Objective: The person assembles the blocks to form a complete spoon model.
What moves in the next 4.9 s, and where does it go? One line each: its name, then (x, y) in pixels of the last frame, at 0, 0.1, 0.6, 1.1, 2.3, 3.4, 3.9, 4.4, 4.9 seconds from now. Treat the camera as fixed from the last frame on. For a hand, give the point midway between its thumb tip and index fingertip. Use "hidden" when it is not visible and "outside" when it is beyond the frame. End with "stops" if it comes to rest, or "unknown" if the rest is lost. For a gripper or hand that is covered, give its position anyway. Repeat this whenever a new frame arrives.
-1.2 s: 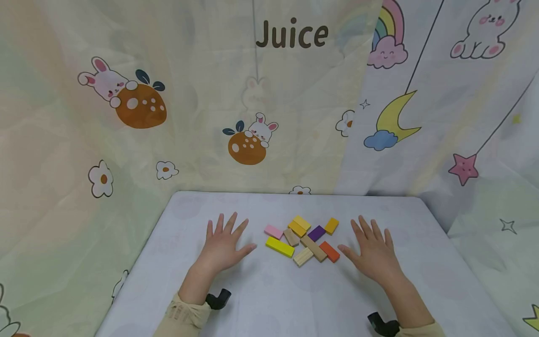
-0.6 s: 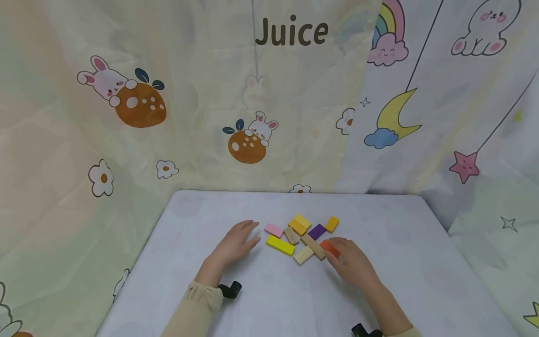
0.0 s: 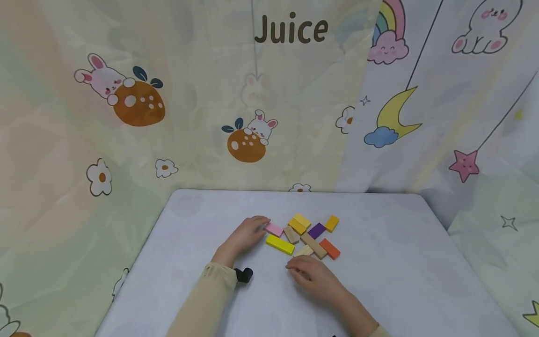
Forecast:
pink block: (274, 229) (274, 229) (274, 229) (267, 230) (257, 242) stops
long bright yellow block: (280, 244) (280, 244) (280, 244) (280, 244) (280, 244) (277, 256) (273, 263) stops
left hand: (269, 227) (270, 227) (272, 229) (266, 231) (254, 244) stops
right hand: (291, 271) (288, 273) (292, 269) (296, 266) (297, 264) (287, 263) (281, 267) (275, 261) (274, 265)

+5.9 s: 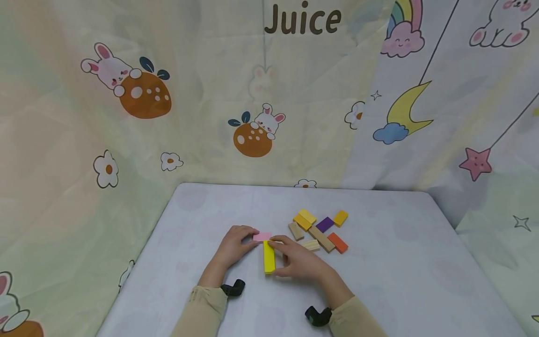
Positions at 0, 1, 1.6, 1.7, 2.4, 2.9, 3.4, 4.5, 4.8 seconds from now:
pale striped wooden block: (311, 245) (311, 245) (311, 245) (311, 245) (311, 245) (310, 246) (309, 246) (302, 253) (302, 253)
right hand: (270, 260) (263, 265) (264, 264) (264, 263) (264, 262) (289, 248) (310, 250) (306, 255) (305, 253)

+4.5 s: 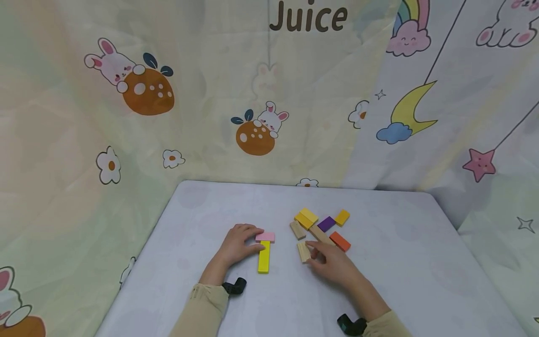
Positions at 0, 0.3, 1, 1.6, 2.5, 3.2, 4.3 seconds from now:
pale striped wooden block: (304, 252) (304, 252) (304, 252) (291, 259) (264, 284) stops
right hand: (308, 254) (307, 252) (307, 254) (292, 260) (264, 286) stops

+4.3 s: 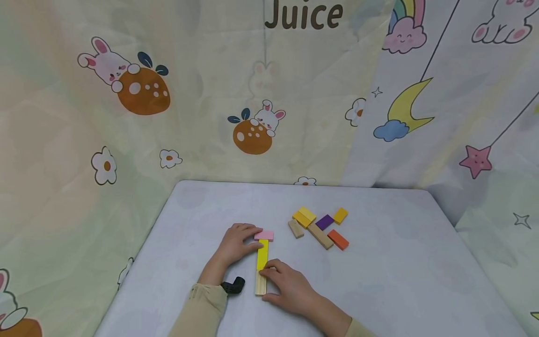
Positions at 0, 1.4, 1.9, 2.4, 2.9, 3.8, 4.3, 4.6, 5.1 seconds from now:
short brown wooden block: (296, 228) (295, 228) (295, 229) (293, 233) (294, 232) (290, 235) (276, 258) (266, 281) (258, 303)
right hand: (260, 289) (297, 239) (297, 240) (295, 241) (293, 234) (290, 237) (277, 262) (265, 285) (255, 307)

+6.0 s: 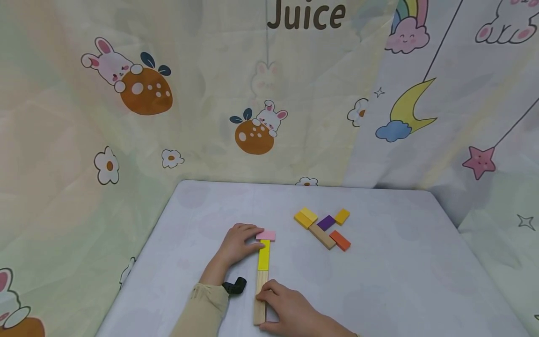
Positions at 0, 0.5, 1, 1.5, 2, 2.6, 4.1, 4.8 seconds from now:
long brown wooden block: (322, 236) (322, 236) (322, 236) (322, 236) (322, 236) (322, 235) (321, 236) (304, 234)
right hand: (257, 316) (256, 316) (256, 316) (259, 309) (296, 259) (334, 247) (331, 242) (314, 238)

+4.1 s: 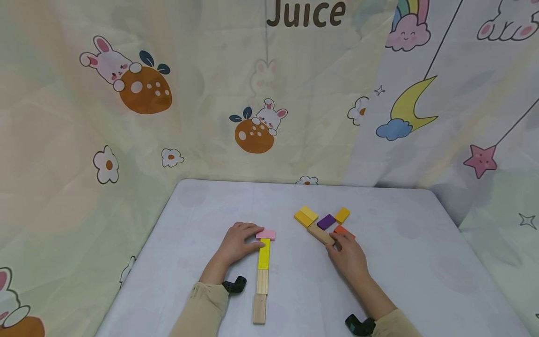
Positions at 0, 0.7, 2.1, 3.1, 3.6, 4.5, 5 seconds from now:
long brown wooden block: (321, 235) (304, 233) (268, 225) stops
right hand: (331, 241) (314, 237) (277, 225) (277, 228) (291, 225) (307, 228) (305, 225)

